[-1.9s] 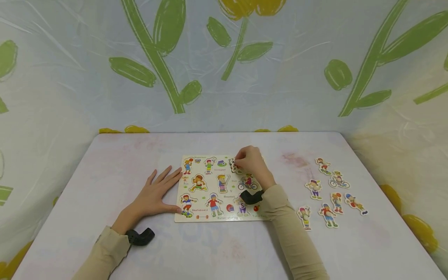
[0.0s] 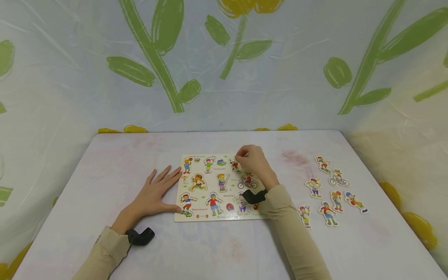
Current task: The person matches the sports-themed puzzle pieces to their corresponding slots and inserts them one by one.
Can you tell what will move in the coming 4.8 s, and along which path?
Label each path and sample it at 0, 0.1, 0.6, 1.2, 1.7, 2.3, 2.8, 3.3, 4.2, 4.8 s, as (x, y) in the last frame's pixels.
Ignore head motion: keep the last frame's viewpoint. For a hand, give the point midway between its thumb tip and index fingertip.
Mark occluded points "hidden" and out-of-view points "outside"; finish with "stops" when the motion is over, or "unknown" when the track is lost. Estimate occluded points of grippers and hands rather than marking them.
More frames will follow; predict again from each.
baseball player puzzle piece: (314, 187) (314, 187) (314, 187) (314, 187) (314, 187) (314, 187) (314, 187) (310, 189) (298, 191) (289, 193)
right hand: (243, 158) (245, 157) (263, 159) (290, 162) (311, 172) (319, 187) (318, 188) (315, 189) (305, 192) (295, 193)

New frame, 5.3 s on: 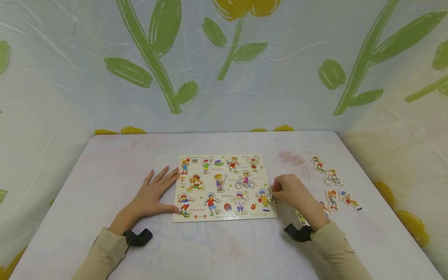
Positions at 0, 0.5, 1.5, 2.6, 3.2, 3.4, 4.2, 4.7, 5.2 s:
baseball player puzzle piece: (274, 194) (262, 198) (242, 202) stops
badminton player puzzle piece: (300, 217) (300, 217) (300, 217) (300, 217) (300, 217) (300, 217) (301, 215) (298, 213) (287, 203)
right hand: (281, 194) (269, 196) (252, 202) (246, 203) (276, 200) (290, 201) (307, 216) (304, 214) (292, 204)

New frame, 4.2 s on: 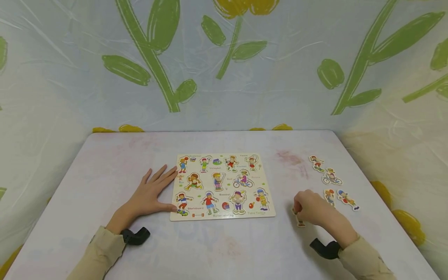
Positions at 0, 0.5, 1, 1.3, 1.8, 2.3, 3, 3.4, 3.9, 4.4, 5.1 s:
badminton player puzzle piece: (299, 214) (295, 212) (285, 202) (279, 195) (266, 185) (254, 174) (235, 167) (224, 165) (212, 165) (205, 164) (204, 164)
right hand: (305, 215) (301, 213) (290, 203) (284, 196) (271, 185) (261, 176) (241, 168) (229, 164) (218, 164) (212, 165) (210, 164)

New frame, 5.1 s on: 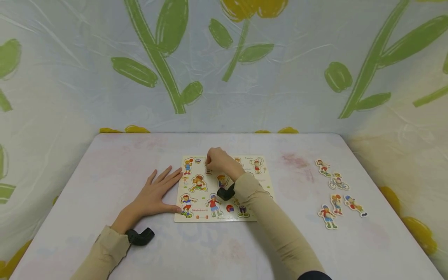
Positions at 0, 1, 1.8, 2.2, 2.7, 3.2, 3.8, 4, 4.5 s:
right hand: (215, 166) (240, 165) (291, 155) (318, 153) (326, 160) (328, 162) (330, 164) (331, 164) (325, 160)

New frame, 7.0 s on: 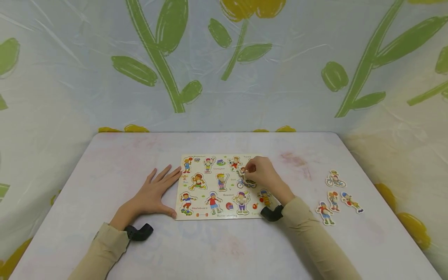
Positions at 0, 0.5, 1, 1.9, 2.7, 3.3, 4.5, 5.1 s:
skateboarder puzzle piece: (248, 176) (238, 179) (233, 185) (215, 195) (190, 203) stops
right hand: (254, 173) (242, 178) (238, 184) (221, 192) (199, 201) (194, 201) (215, 192) (240, 187)

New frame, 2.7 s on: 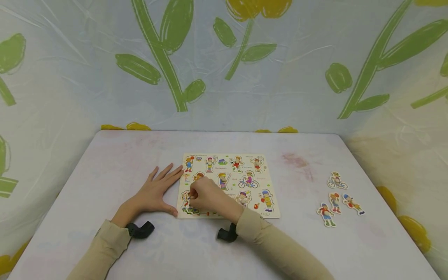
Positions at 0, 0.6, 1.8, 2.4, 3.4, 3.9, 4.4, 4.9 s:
right hand: (201, 200) (196, 200) (217, 192) (242, 187) (294, 177) (319, 176) (338, 179) (341, 182)

